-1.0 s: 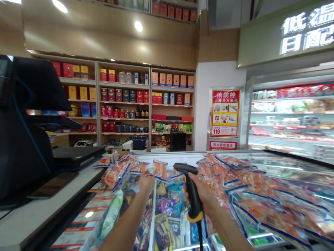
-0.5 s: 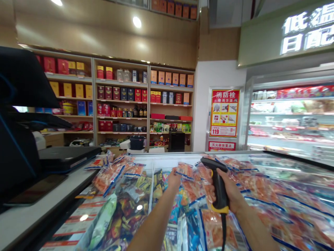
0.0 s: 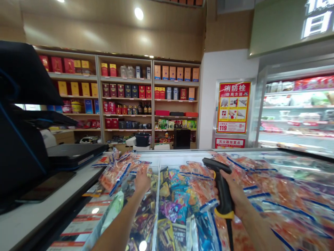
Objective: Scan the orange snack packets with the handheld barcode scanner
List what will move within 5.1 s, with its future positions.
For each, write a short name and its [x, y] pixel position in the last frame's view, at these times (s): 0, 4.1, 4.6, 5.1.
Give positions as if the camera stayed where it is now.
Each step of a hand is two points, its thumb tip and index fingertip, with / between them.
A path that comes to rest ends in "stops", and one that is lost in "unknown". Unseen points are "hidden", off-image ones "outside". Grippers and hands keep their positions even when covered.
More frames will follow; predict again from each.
black and yellow barcode scanner: [222, 187] [178, 198] [179, 204] [183, 205]
orange snack packet with blue edges: [114, 176] [110, 176] [119, 182] [136, 181]
left hand: [152, 175]/[149, 168] [111, 191]/[110, 191] [113, 195]/[117, 196] [133, 188]/[131, 191]
right hand: [218, 172]/[213, 179] [175, 179]/[174, 189] [176, 182]/[170, 196] [180, 182]/[173, 193]

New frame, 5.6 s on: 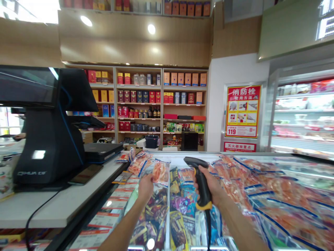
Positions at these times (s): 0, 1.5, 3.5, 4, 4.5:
black and yellow barcode scanner: [201, 182] [195, 184] [209, 182] [239, 183] [206, 181]
orange snack packet with blue edges: [160, 172] [187, 170] [187, 170] [187, 170] hidden
dark snack packet with orange edges: [123, 177] [124, 177] [171, 173] [197, 165] [179, 162]
left hand: [155, 179]/[153, 181] [124, 180]/[119, 181] [169, 176]/[168, 175] [196, 168]/[193, 166] [143, 174]/[138, 166]
right hand: [198, 168]/[195, 176] [192, 170]/[189, 179] [205, 168]/[203, 178] [235, 171]/[234, 177] [204, 169]/[200, 176]

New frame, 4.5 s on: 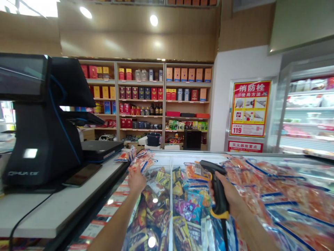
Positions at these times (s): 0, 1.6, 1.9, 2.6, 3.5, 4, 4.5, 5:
black and yellow barcode scanner: [218, 188] [199, 188] [192, 190] [184, 194] [223, 181] [210, 179] [207, 184] [191, 189]
orange snack packet with blue edges: [140, 165] [140, 164] [136, 177] [144, 176] [169, 180] [183, 182] stops
small orange snack packet: hidden hidden hidden hidden [146, 166] [146, 164] [149, 161] [141, 175]
left hand: [144, 176]/[139, 166] [142, 179]/[146, 173] [135, 181]/[129, 177] [142, 180]/[142, 178] unknown
right hand: [214, 174]/[210, 181] [194, 173]/[193, 181] [188, 174]/[185, 184] [181, 173]/[178, 186] [220, 166]/[214, 174] [207, 166]/[202, 172] [204, 170]/[201, 178] [188, 174]/[183, 183]

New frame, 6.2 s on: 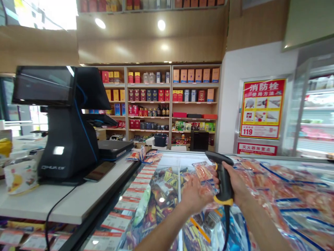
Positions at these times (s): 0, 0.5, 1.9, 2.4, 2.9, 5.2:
black and yellow barcode scanner: [223, 178] hidden [185, 179] [195, 182] hidden [183, 148]
orange snack packet with blue edges: [152, 158] [154, 157] hidden [163, 166] [199, 172] hidden
left hand: [214, 197]/[197, 176] [159, 166]/[156, 159] unknown

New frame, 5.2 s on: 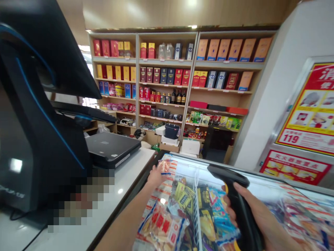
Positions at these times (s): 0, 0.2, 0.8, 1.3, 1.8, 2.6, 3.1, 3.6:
black and yellow barcode scanner: [239, 206] [256, 219] hidden hidden hidden hidden hidden hidden
small orange snack packet: hidden [167, 167] [158, 247] [161, 244] stops
snack packet with red and white label: [163, 227] [163, 227] [163, 227] [163, 227] [163, 227] [163, 227] [163, 227] [167, 233]
right hand: [232, 187]/[226, 195] [246, 200]/[241, 212] outside unknown

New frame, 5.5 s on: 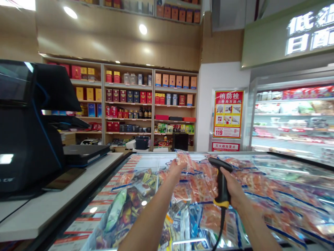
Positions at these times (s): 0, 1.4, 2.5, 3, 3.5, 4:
black and yellow barcode scanner: [222, 181] [169, 201] [180, 195] [172, 196] [117, 196] [75, 215]
small orange snack packet: [124, 180] [139, 177] hidden hidden [149, 180] [149, 180]
snack packet with red and white label: [187, 162] [185, 174] stops
left hand: [183, 160]/[182, 159] [137, 181]/[134, 177] unknown
right hand: [219, 169]/[218, 177] [167, 181]/[164, 195] [177, 178]/[174, 190] [169, 180]/[166, 192] [114, 186]/[118, 183] [153, 177]/[157, 180]

